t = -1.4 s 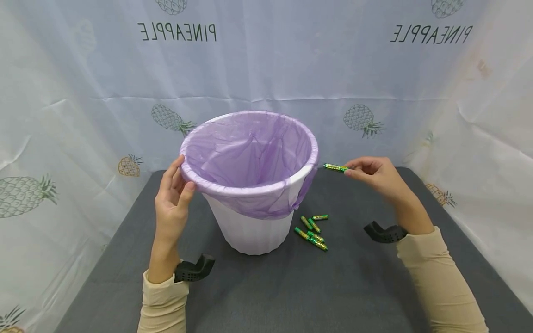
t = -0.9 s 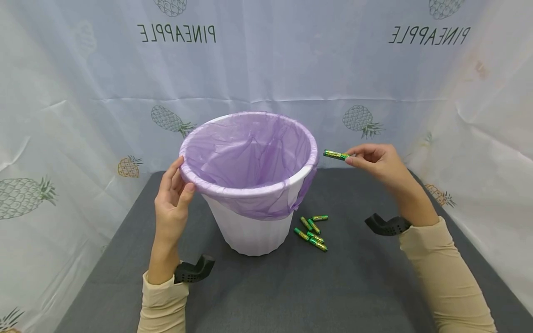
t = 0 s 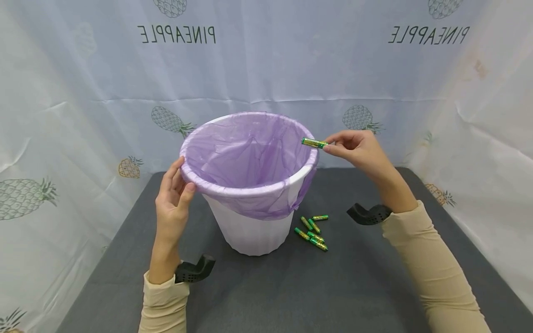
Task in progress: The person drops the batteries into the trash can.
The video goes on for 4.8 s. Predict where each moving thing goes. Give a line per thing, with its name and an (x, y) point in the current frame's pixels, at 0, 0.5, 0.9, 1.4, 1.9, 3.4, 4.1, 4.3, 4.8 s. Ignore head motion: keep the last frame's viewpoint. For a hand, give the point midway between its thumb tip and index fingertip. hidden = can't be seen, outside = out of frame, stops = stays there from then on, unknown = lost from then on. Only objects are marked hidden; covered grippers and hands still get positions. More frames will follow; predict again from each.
green and gold battery: (315, 143) (306, 144) (302, 153) hidden hidden hidden hidden hidden hidden
right hand: (326, 147) (318, 144) (316, 143) (329, 159) (333, 181) (327, 209) (327, 216) stops

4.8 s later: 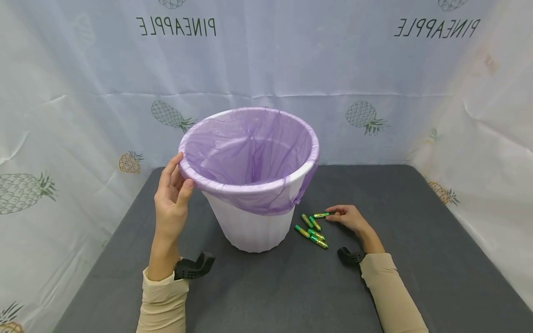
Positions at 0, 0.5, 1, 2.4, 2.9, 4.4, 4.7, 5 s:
green and gold battery: (321, 215) (322, 215) (322, 210) (328, 183) (331, 174) (337, 146) (331, 145) (321, 145)
right hand: (328, 216) (329, 217) (330, 214) (338, 186) (343, 177) (349, 150) (344, 147) (334, 146)

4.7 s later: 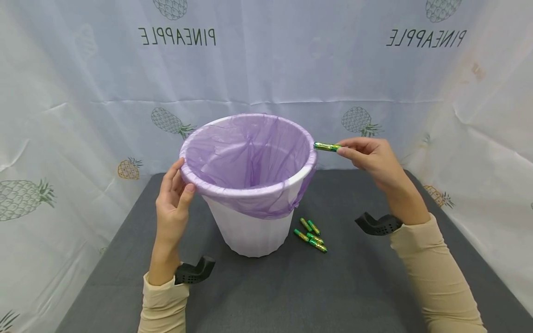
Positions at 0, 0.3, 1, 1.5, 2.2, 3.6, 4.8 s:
green and gold battery: (327, 147) (319, 147) (307, 145) hidden hidden hidden hidden
right hand: (340, 151) (331, 150) (319, 144) (321, 147) (328, 175) (319, 222) (315, 229)

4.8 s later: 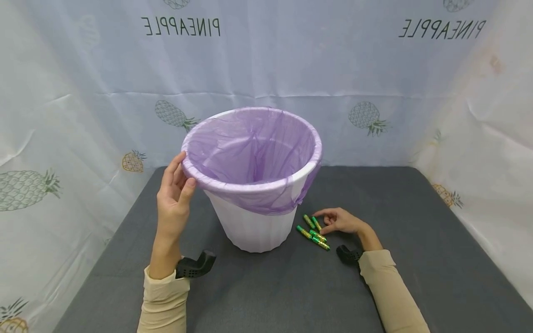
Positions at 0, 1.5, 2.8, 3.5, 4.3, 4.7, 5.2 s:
green and gold battery: (316, 223) (327, 204) (332, 185) (336, 176) (324, 157) (318, 151) (310, 147)
right hand: (318, 227) (329, 205) (335, 186) (339, 172) (329, 152) (324, 145) (317, 143)

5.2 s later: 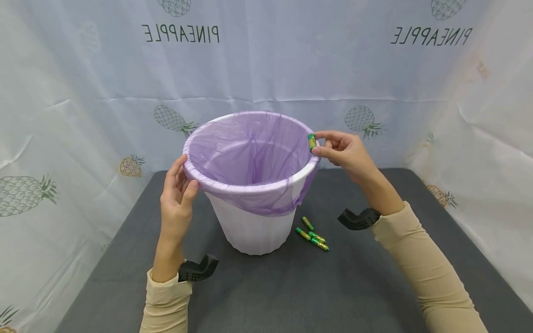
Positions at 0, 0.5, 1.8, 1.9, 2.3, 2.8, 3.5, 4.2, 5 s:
right hand: (316, 144) (315, 143) (325, 186) (325, 188) (323, 193) (317, 204) (311, 219) (310, 223) (308, 225)

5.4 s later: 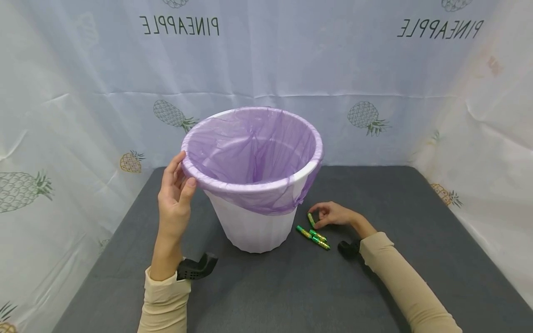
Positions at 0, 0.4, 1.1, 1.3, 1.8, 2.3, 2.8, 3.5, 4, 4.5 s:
green and gold battery: (311, 220) (312, 221) (315, 216) (317, 211) (322, 203) (327, 192) (331, 184) (336, 166) (338, 155) (328, 149)
right hand: (313, 222) (312, 222) (315, 218) (318, 213) (323, 204) (328, 194) (332, 186) (338, 166) (340, 155) (329, 149)

